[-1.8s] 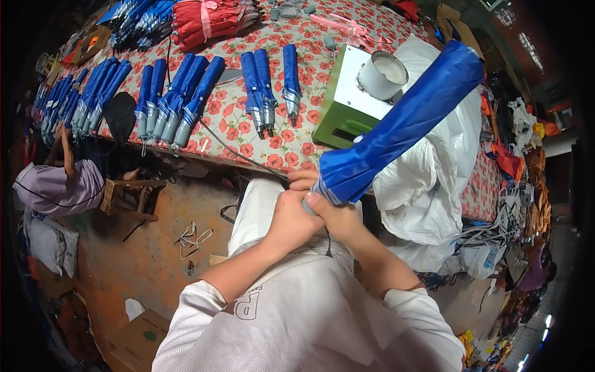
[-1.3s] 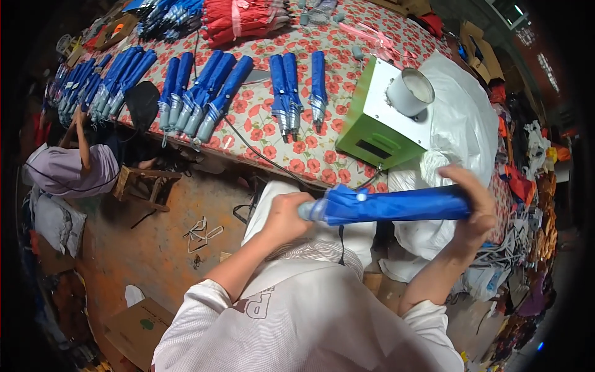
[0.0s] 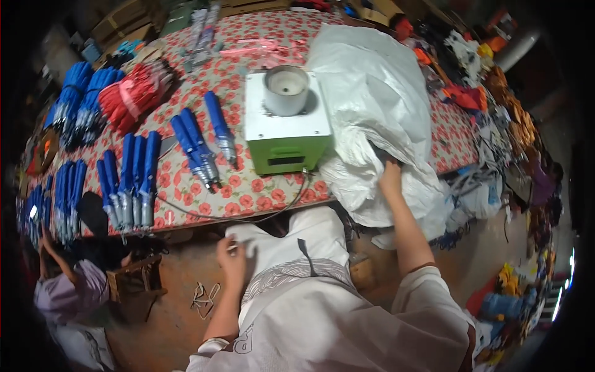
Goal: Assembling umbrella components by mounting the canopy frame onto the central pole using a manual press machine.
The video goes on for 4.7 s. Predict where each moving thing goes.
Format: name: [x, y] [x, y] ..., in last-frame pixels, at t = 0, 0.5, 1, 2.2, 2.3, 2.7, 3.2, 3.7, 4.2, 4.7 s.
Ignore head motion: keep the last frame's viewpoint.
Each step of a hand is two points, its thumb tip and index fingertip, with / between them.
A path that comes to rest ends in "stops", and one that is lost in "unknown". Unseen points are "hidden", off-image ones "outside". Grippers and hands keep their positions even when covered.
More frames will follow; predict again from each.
blue folding umbrella: [200, 144] [200, 144] [200, 144] [412, 117] [421, 146] [455, 261] [430, 236] [417, 187] [414, 149] [449, 102]
grey plastic umbrella handle: hidden [410, 177] [236, 239] [270, 268] [261, 259] [264, 259] [261, 260] [261, 255] [266, 248] [258, 230]
left hand: [239, 247]/[233, 236] [260, 256]/[258, 248] [233, 257]/[233, 248] [274, 272]/[265, 270] [267, 263]/[256, 261] [269, 259]/[259, 258] [265, 260]/[255, 260] [267, 258]/[257, 259] [273, 254]/[261, 252] [299, 268]/[275, 238]
right hand: [381, 170]/[384, 163] [406, 181]/[416, 180] [241, 258]/[234, 239] [330, 186]/[299, 188] [348, 229]/[309, 241] [375, 322]/[329, 302] [265, 286]/[262, 285] [254, 275]/[259, 266] [332, 240]/[280, 235] [438, 151]/[349, 195]

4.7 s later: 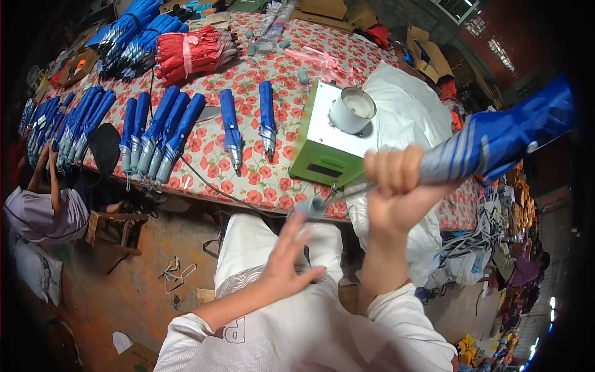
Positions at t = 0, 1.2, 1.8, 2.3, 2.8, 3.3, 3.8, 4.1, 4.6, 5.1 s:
blue folding umbrella: [474, 149] [492, 178] [457, 190] [344, 179] [178, 123] stops
blue folding umbrella: [231, 128] [231, 128] [231, 128] [231, 128] [231, 128] [231, 128] [231, 128] [231, 128] [233, 125] [268, 147]
grey plastic umbrella handle: [310, 208] [311, 245] [290, 233] [272, 243] [202, 192] [160, 156] stops
grey plastic umbrella handle: hidden hidden hidden hidden hidden hidden [408, 221] [296, 236] [214, 251] [238, 246]
left hand: [320, 259]/[310, 224] [306, 249]/[308, 226] [294, 234]/[290, 228] [283, 250]/[278, 241] [174, 169]/[156, 163] [271, 237]/[270, 223] [286, 243]/[284, 233] [300, 237]/[297, 225] [228, 247]/[221, 248] [258, 247]/[248, 247]
right hand: [472, 171]/[414, 187] [483, 192]/[456, 228] [449, 228]/[380, 235] [265, 260]/[266, 220] [318, 252]/[319, 241] [391, 187]/[396, 185] [401, 225]/[409, 225] [298, 253]/[305, 231] [231, 164]/[242, 159] [247, 227]/[245, 219]

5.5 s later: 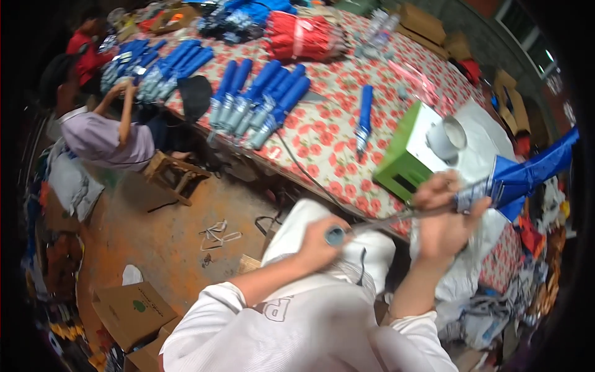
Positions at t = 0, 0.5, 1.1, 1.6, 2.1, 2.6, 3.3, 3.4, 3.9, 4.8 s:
blue folding umbrella: [507, 181] [495, 263] [487, 208] [502, 180] [523, 201] [544, 74] [543, 167] [526, 156] [501, 220] [358, 145]
grey plastic umbrella handle: [335, 236] [330, 227] [331, 223] [342, 227] [392, 179] [461, 122] [381, 251] [358, 259] [353, 229] [324, 209]
left hand: [348, 238]/[343, 231] [353, 230]/[347, 223] [354, 225]/[347, 220] [361, 234]/[352, 226] [382, 255]/[386, 221] [375, 252]/[382, 232] [374, 226]/[380, 223] [364, 257]/[374, 262] [361, 234]/[359, 224] [336, 215]/[331, 211]
right hand: [482, 186]/[458, 188] [478, 256]/[429, 255] [375, 208]/[384, 211] [484, 199]/[432, 215] [525, 224]/[482, 204] [556, 102]/[522, 97] [545, 189]/[511, 214] [525, 189]/[488, 220] [487, 250]/[435, 244] [348, 236]/[351, 217]

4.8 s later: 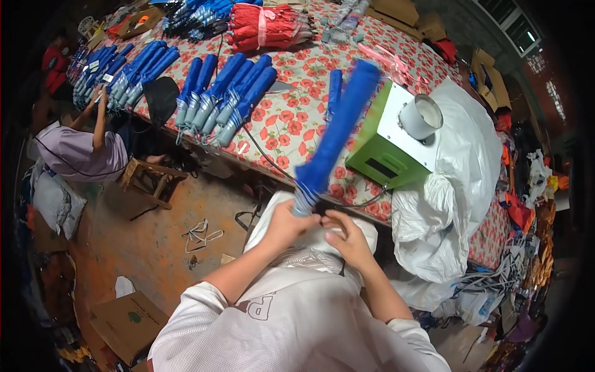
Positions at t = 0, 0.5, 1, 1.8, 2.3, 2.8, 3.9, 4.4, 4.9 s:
blue folding umbrella: [335, 139] [235, 79] stops
blue folding umbrella: [334, 95] [334, 95] [334, 95] [334, 95] [334, 95] [335, 97] [493, 243] [470, 274] [471, 211]
grey plastic umbrella handle: [302, 208] [225, 108] stops
grey plastic umbrella handle: hidden hidden hidden [439, 243] [308, 205] [274, 204] [303, 228] [314, 230] [310, 229]
left hand: [312, 216]/[307, 211] [246, 142]/[229, 130] [285, 210]/[283, 196] [314, 218]/[317, 209] [317, 217]/[324, 199] [287, 212]/[285, 207] [318, 231]/[311, 224] [329, 235]/[323, 228] [321, 228]/[316, 224]
right hand: [326, 236]/[329, 216] [401, 243]/[402, 239] [434, 187]/[434, 182] [435, 244]/[444, 235] [311, 225]/[312, 193] [326, 124]/[335, 114] [474, 266]/[423, 253] [429, 286]/[379, 261] [383, 205]/[375, 207]

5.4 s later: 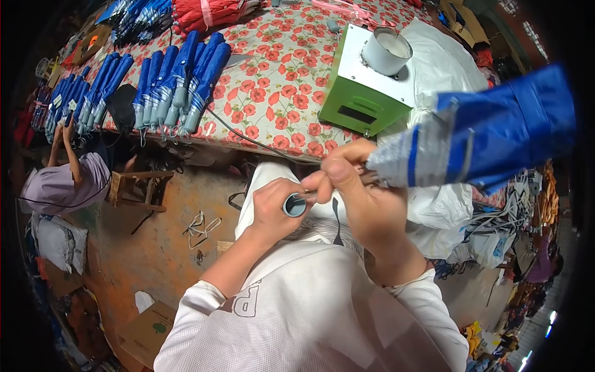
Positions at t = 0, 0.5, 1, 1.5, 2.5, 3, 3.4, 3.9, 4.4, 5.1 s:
blue folding umbrella: [465, 139] [449, 109] [467, 164] [450, 87] [193, 145] [482, 187] [477, 186] [472, 143] [483, 159] [526, 91]
grey plastic umbrella handle: [295, 205] [291, 193] [286, 189] [284, 186] [287, 190] [289, 196] [300, 199] [289, 192] [295, 193] [340, 158]
left hand: [308, 197]/[300, 193] [305, 191]/[295, 186] [306, 187]/[296, 181] [307, 185]/[297, 179] [303, 190]/[295, 189] [310, 193]/[303, 188] [316, 198]/[311, 191] [306, 189]/[296, 182] [312, 190]/[301, 181] [370, 170]/[351, 143]
right hand: [326, 170]/[319, 164] [309, 176]/[306, 173] [314, 172]/[321, 176] [377, 187]/[370, 175] [304, 217]/[308, 210] [394, 185]/[373, 191] [341, 186]/[340, 190] [324, 182]/[333, 185] [315, 186]/[330, 186] [532, 93]/[477, 111]

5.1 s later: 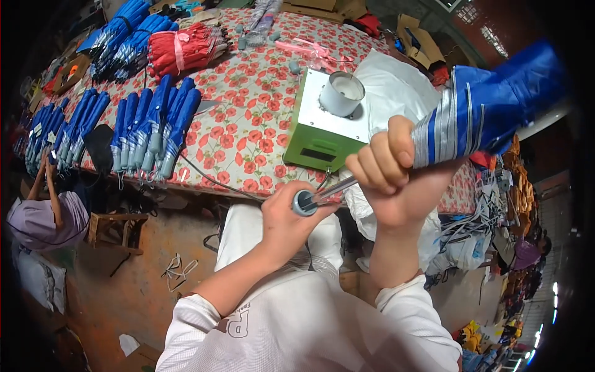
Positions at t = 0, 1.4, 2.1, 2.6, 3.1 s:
blue folding umbrella: [470, 116] [427, 74] [404, 110] [224, 112] [187, 124]
grey plastic umbrella handle: [304, 203] [290, 187] [290, 216] [210, 192] [173, 159]
left hand: [331, 210]/[313, 188] [311, 199]/[304, 188] [300, 217]/[297, 201] [226, 196]/[221, 190] [190, 180]/[173, 166]
right hand: [467, 126]/[411, 156] [428, 94]/[388, 132] [329, 143]/[321, 169] [310, 242]/[309, 236] [338, 269]/[337, 260]

